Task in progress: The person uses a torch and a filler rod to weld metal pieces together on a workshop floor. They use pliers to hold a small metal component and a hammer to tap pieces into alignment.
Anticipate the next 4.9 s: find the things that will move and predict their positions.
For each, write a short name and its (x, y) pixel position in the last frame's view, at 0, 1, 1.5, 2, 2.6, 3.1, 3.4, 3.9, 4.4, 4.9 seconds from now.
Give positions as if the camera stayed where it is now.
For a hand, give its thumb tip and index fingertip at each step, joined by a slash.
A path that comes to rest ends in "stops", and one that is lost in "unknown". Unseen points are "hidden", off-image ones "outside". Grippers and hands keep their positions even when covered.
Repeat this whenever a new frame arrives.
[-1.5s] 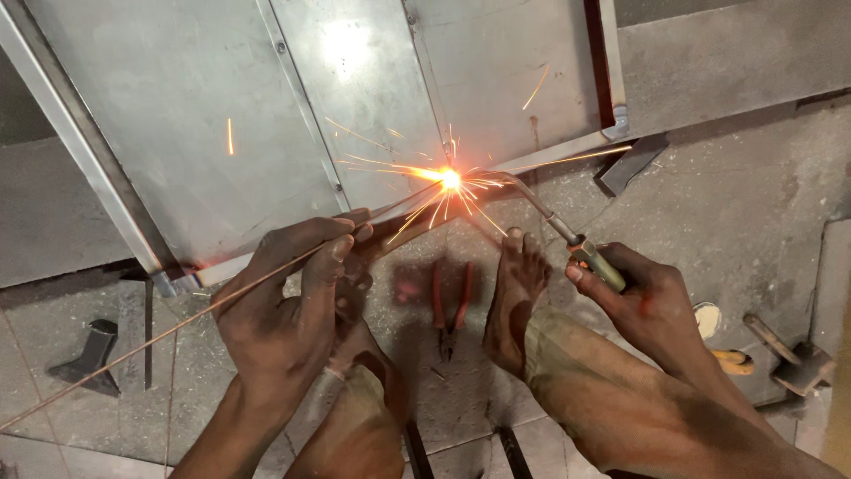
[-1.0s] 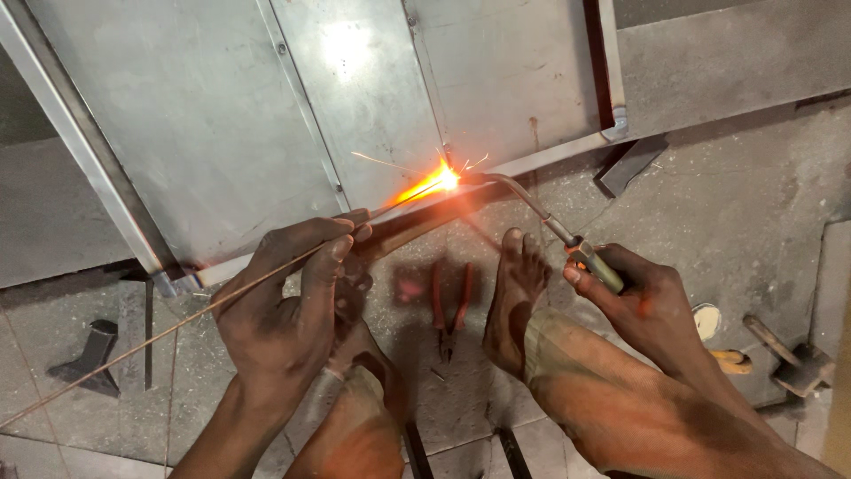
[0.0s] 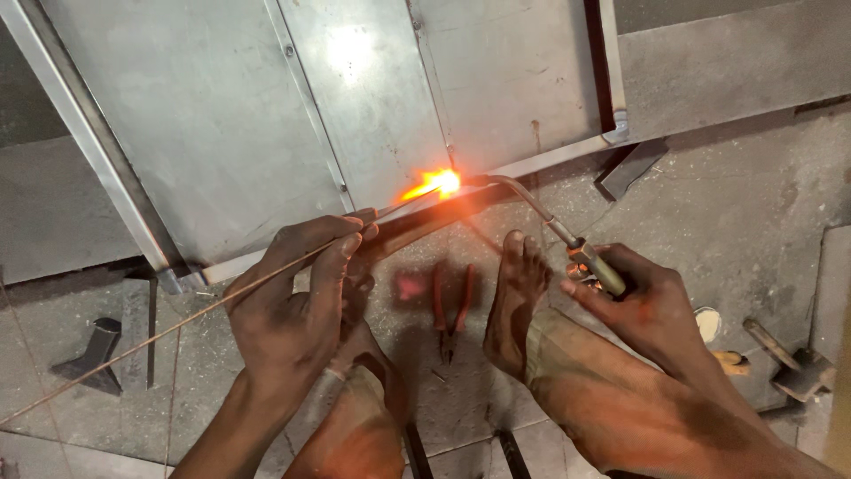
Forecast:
gas welding torch: (564, 234) (560, 235) (557, 235) (557, 236) (555, 235) (552, 235) (554, 237) (566, 236) (519, 235) (522, 233)
thin filler rod: (247, 289) (247, 292) (246, 292) (246, 294) (247, 290) (247, 289) (246, 290) (207, 293) (164, 327) (158, 327)
left hand: (343, 240)/(348, 224) (343, 244)/(347, 228) (341, 243)/(344, 231) (339, 247)/(343, 231) (337, 245)/(345, 234) (340, 244)/(347, 231) (341, 244)/(346, 230) (273, 252)/(264, 241) (264, 278)/(254, 264) (259, 271)/(257, 263)
right hand: (569, 287)/(581, 262) (566, 290)/(575, 265) (566, 291)/(573, 266) (566, 290)/(572, 265) (564, 289)/(572, 263) (563, 290)/(568, 264) (562, 291)/(568, 265) (570, 294)/(575, 259) (535, 291)/(537, 250) (538, 292)/(546, 252)

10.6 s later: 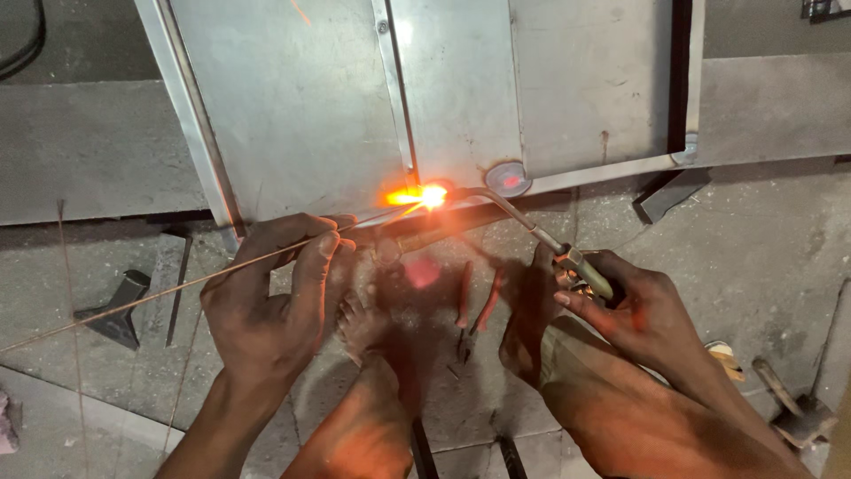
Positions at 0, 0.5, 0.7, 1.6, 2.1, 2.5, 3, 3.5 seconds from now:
left hand: (342, 242)/(329, 227) (332, 235)/(323, 225) (336, 239)/(325, 226) (328, 232)/(324, 222) (330, 232)/(324, 224) (328, 232)/(324, 221) (324, 232)/(321, 220) (374, 261)/(374, 248)

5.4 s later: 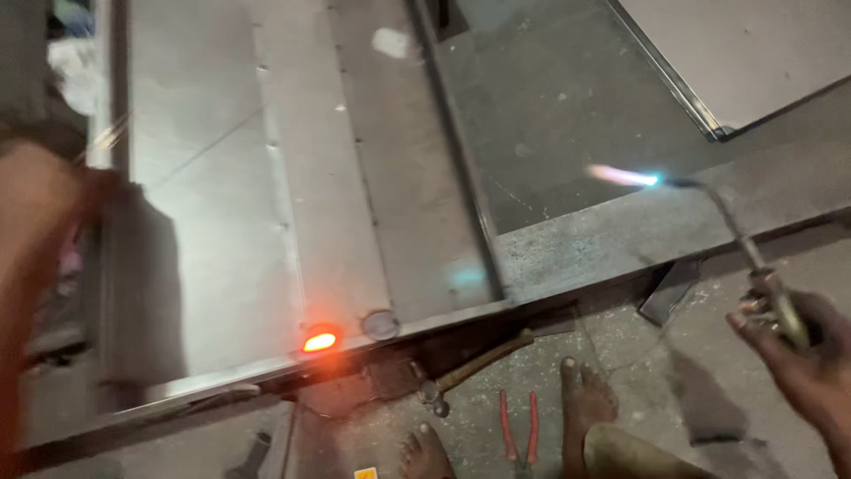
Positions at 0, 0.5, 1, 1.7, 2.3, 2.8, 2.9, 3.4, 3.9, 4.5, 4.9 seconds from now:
gas welding torch: (754, 259) (805, 264) (817, 216) (835, 145) (596, 286) (527, 308) stops
thin filler rod: (109, 133) (277, 114) (421, 98) (274, 136) (203, 308) (281, 439) (296, 442) (323, 453) (322, 448) stops
framed sheet metal panel: (299, 180) (371, 145) (346, 104) (394, 135) (518, 181) stops
left hand: (131, 154)/(94, 161) outside (472, 72)/(467, 72) (268, 184)/(249, 207) (179, 304)/(223, 301) (305, 405)/(307, 392) (319, 402)/(317, 389) (342, 409)/(338, 395) (341, 406)/(336, 390) stops
right hand: (733, 322)/(768, 309) (760, 313)/(782, 314) unknown

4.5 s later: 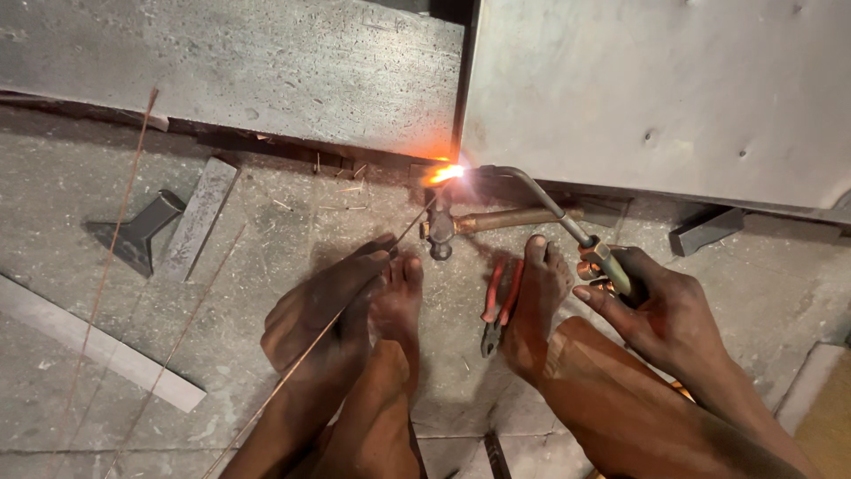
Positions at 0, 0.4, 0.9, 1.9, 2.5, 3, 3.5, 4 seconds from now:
thin filler rod: (332, 322) (332, 321) (330, 321) (326, 320) (325, 312) (323, 318) (317, 316) (314, 317)

